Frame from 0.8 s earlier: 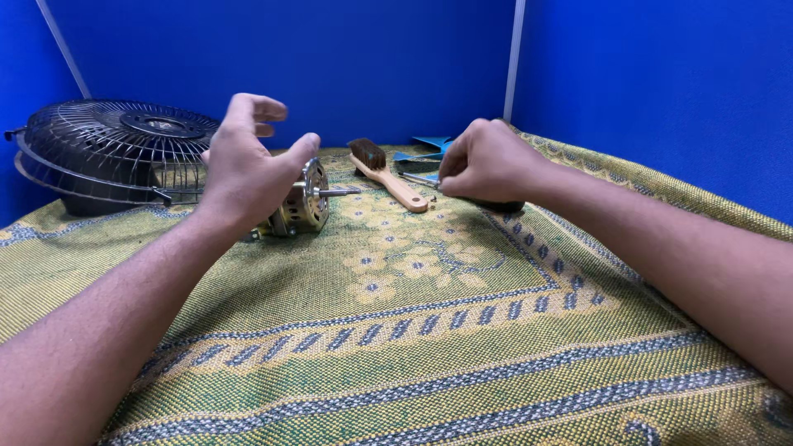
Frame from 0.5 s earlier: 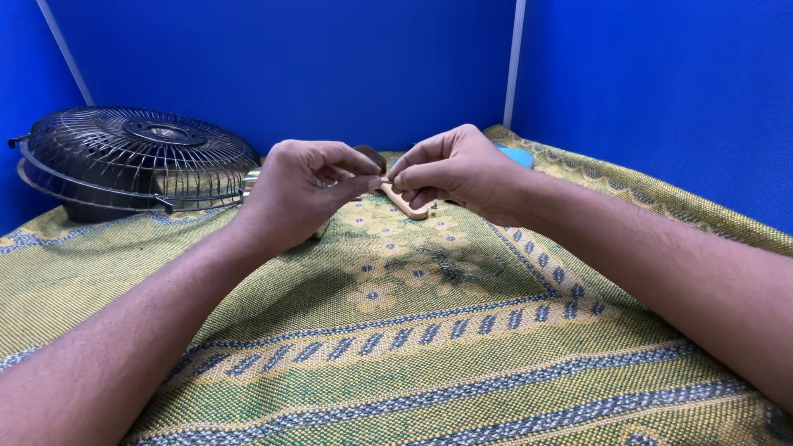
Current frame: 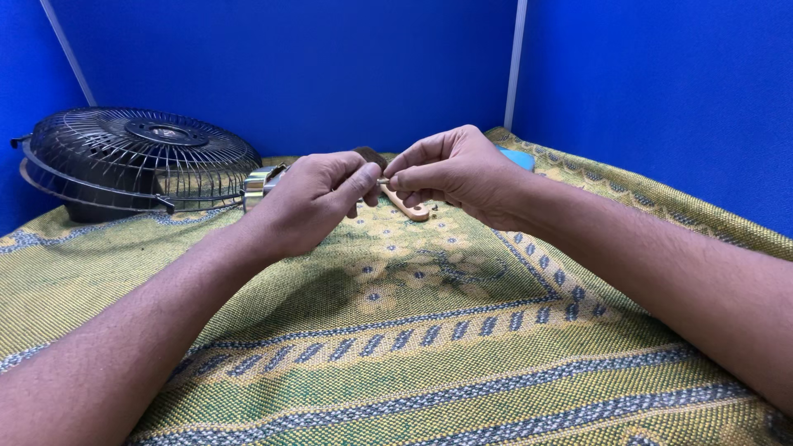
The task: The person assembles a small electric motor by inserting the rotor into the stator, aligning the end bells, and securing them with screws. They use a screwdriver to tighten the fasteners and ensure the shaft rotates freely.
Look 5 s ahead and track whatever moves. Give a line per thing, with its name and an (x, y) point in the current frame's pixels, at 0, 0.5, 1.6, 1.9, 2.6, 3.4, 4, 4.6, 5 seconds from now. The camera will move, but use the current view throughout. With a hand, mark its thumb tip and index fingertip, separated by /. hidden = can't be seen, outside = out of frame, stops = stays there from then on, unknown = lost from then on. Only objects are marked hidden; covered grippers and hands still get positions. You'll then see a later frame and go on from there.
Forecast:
brass-colored electric motor: (270, 196) (270, 196) (270, 196) (270, 196) (270, 196) (289, 204) (285, 205) (285, 203) (306, 202)
small metal screw: (384, 181) (388, 179) (386, 174) (385, 173) (381, 169) (300, 183) (288, 190) hidden hidden
left hand: (378, 174)/(377, 194) (380, 184)/(377, 185) (376, 174)/(376, 174) (376, 175)/(376, 181) (360, 166)/(360, 180) (250, 180)/(254, 193) (251, 184)/(259, 194) (251, 185)/(258, 196) (271, 177)/(282, 190)
right hand: (398, 183)/(392, 177) (400, 185)/(394, 176) (400, 178)/(395, 167) (400, 177)/(395, 165) (400, 171)/(396, 159) (312, 179)/(309, 179) (303, 187)/(295, 187) (299, 214)/(285, 196) (320, 208)/(303, 181)

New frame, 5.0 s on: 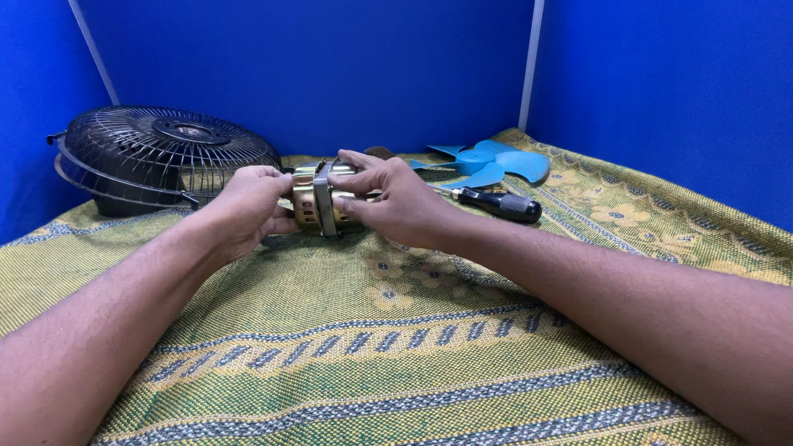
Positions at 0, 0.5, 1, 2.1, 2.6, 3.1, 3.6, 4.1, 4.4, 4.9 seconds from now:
brass-colored electric motor: (323, 199) (322, 200) (317, 184) (355, 201) (360, 196) (363, 196) (362, 193) (323, 190) stops
black-handled screwdriver: (488, 202) (488, 202) (488, 202) (488, 202) (488, 202) (488, 202) (460, 154) (422, 166) stops
left hand: (289, 175)/(299, 188) (288, 173)/(281, 178) (275, 161)/(285, 183) (331, 187)/(330, 188) (357, 205)/(332, 194) (344, 203)/(323, 184) (366, 204)/(321, 179) (314, 185)/(284, 182) (302, 181)/(286, 183) (303, 180)/(290, 184)
right hand: (337, 206)/(321, 179) (343, 204)/(343, 152) (328, 210)/(334, 190) (373, 200)/(364, 191) (370, 207)/(351, 189) (455, 195)/(459, 186) (466, 167)/(487, 170) (438, 183)/(437, 165) (438, 183)/(434, 165) (434, 181)/(427, 154)

